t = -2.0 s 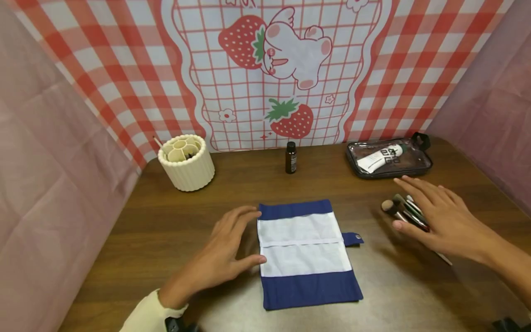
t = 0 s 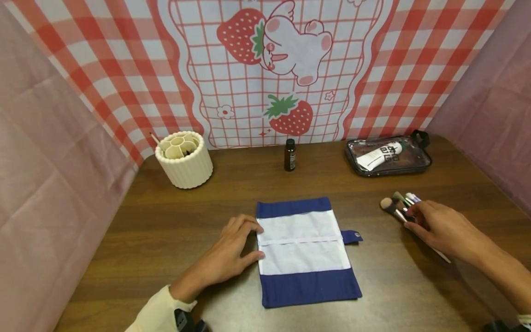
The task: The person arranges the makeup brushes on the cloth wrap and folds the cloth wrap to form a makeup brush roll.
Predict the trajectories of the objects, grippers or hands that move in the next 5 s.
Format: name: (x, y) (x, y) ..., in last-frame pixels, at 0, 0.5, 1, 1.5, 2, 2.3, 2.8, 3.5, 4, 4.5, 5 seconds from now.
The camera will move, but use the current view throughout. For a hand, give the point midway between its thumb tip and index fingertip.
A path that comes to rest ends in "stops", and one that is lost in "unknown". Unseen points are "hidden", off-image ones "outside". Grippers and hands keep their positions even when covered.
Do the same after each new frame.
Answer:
cream-handled makeup brush: (417, 231) (415, 231) (413, 228) (413, 217) (407, 209) (403, 205) (395, 204) (381, 201) (371, 199) (360, 199) (342, 198)
right hand: (406, 221) (403, 222) (404, 221) (403, 210) (398, 200) (395, 196) (388, 195) (376, 190) (367, 187) (359, 187) (343, 188)

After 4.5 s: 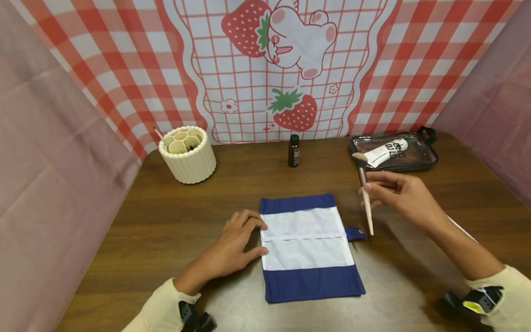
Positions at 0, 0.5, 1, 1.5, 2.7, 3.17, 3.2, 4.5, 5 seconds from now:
cream-handled makeup brush: (366, 194) (348, 193) (333, 193) (323, 191) (298, 192) (289, 195) (289, 196) (276, 202) (274, 210)
right hand: (365, 182) (348, 183) (333, 182) (323, 181) (298, 181) (291, 186) (291, 187) (276, 195) (274, 200)

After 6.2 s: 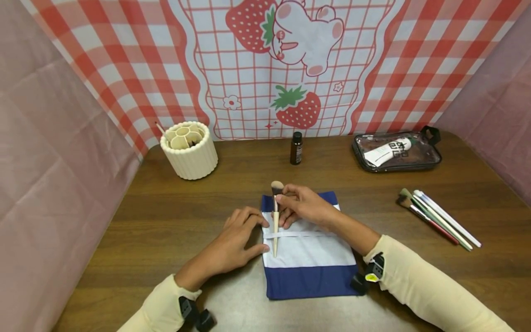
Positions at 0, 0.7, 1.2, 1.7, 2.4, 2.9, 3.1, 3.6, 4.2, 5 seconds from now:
cream-handled makeup brush: (275, 219) (276, 230) (276, 236) stops
right hand: (276, 200) (278, 213) (278, 220) (281, 227) (289, 216) (308, 205) (321, 202) (359, 197) (407, 194) (413, 205)

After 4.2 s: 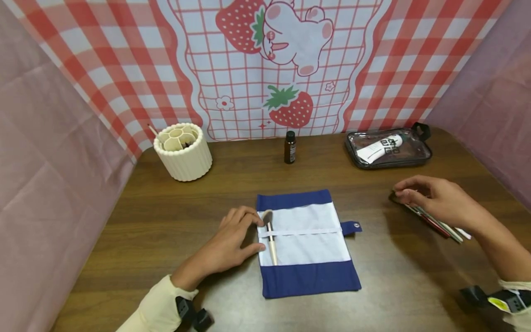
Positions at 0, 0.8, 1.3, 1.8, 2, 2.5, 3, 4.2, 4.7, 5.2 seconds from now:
red-handled makeup brush: (422, 217) (422, 217) (421, 219) (419, 220) (417, 217) (410, 209) (400, 201) (374, 187) (366, 185) (348, 184)
right hand: (398, 190) (404, 201) (402, 202) (400, 203) (399, 200) (396, 192) (392, 185) (374, 171) (366, 169) (349, 168)

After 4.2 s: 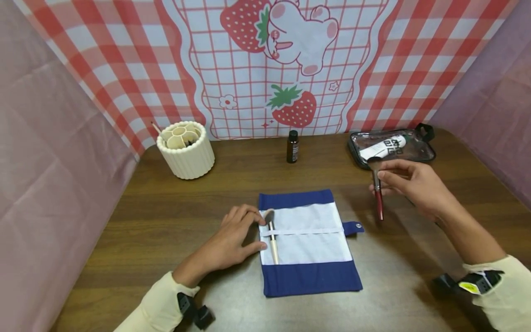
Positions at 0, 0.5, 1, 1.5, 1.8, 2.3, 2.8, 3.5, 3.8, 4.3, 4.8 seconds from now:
red-handled makeup brush: (377, 188) (369, 186) (351, 185) (337, 185) (328, 186) (312, 190) (303, 193) (292, 199) (290, 201) (289, 208) (288, 213)
right hand: (377, 172) (369, 170) (352, 168) (338, 168) (330, 170) (314, 173) (306, 176) (293, 182) (292, 185) (290, 189) (290, 191)

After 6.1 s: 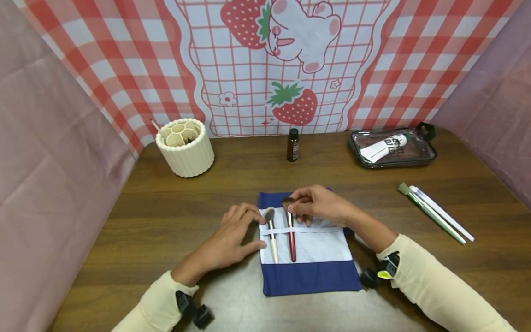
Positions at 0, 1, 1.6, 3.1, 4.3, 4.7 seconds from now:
green makeup brush: (433, 215) (433, 215) (433, 215) (434, 215) (408, 200) (392, 188)
right hand: (288, 207) (291, 218) (314, 197) (418, 199) (396, 188) (385, 175)

